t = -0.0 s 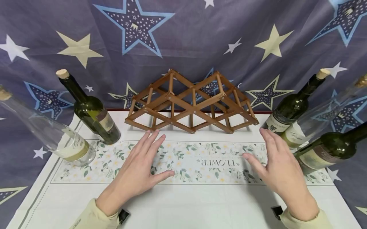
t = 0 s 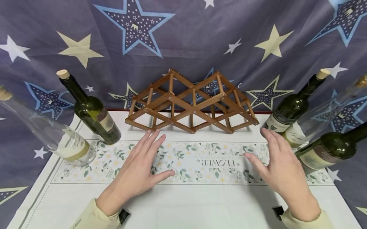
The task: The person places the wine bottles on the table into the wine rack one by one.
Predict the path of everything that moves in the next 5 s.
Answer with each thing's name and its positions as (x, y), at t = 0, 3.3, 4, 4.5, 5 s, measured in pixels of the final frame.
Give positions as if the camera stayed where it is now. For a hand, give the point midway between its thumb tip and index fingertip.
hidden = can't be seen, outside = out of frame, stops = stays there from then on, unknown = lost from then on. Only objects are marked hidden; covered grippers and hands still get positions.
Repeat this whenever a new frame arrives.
dark green wine bottle with cream and mauve label: (330, 149) (308, 148) (276, 142) (256, 143) (238, 146)
right hand: (249, 142) (337, 122) (310, 118) (286, 122) (267, 128)

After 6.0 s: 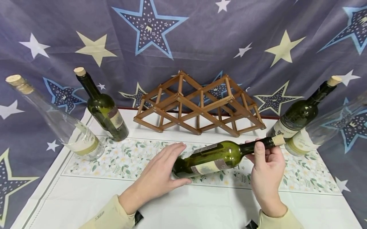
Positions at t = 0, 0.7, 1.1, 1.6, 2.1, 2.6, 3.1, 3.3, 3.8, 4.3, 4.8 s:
dark green wine bottle with cream and mauve label: (221, 156) (216, 160) (214, 160) (210, 157) (206, 153) (203, 153) (205, 157) (205, 160) stops
left hand: (184, 162) (186, 166) (185, 164) (180, 160) (176, 156) (172, 155) (173, 157) stops
right hand: (251, 141) (245, 145) (243, 144) (240, 142) (251, 136) (235, 143) (218, 154) (214, 156) (214, 157) (215, 158) (219, 157)

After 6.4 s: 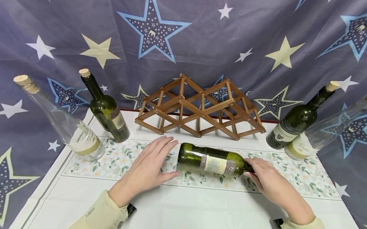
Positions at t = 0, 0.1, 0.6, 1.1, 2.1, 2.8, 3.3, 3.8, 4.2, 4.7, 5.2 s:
dark green wine bottle with cream and mauve label: (224, 163) (226, 163) (238, 162) (250, 162) (264, 161) (270, 160) (271, 158) (269, 158) (265, 156) (260, 155) (254, 152)
left hand: (174, 157) (174, 157) (175, 157) (173, 159) (169, 161) stops
right hand: (239, 166) (241, 166) (252, 167) (262, 169) (275, 171) (279, 171) (281, 172) (277, 170) (272, 171) (266, 174) (258, 175)

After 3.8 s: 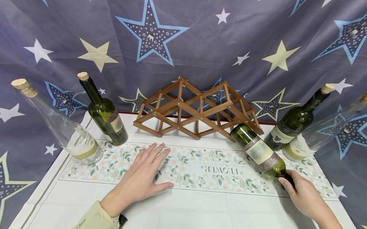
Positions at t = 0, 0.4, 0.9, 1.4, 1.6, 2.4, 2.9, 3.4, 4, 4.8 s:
dark green wine bottle with cream and mauve label: (267, 159) (263, 158) (258, 157) (252, 154) (250, 152) (244, 144) (243, 138) (241, 135) (241, 133) (240, 131)
right hand: (275, 172) (271, 173) (265, 175) (257, 176) (252, 174) (244, 166) (242, 160) (240, 155) (239, 151) (238, 148)

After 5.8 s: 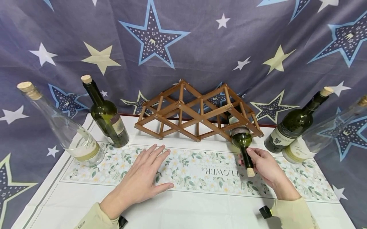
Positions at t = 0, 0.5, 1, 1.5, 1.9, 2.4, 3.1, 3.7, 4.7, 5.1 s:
right hand: (241, 148) (250, 146) (261, 145) (278, 141) (296, 139) (323, 137) (334, 126) (331, 125) (328, 127) (332, 126)

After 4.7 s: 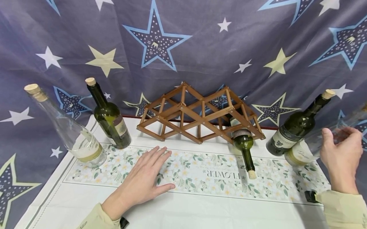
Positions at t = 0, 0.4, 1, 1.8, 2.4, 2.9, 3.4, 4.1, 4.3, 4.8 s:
clear glass wine bottle with cork: (320, 141) (322, 143) (321, 144) (314, 141) (301, 140) (288, 140) (275, 141) (252, 144) (242, 147) (230, 151)
right hand: (330, 129) (334, 129) (336, 128) (338, 124) (325, 126) (311, 128) (290, 130) (261, 137) (253, 139) (240, 144)

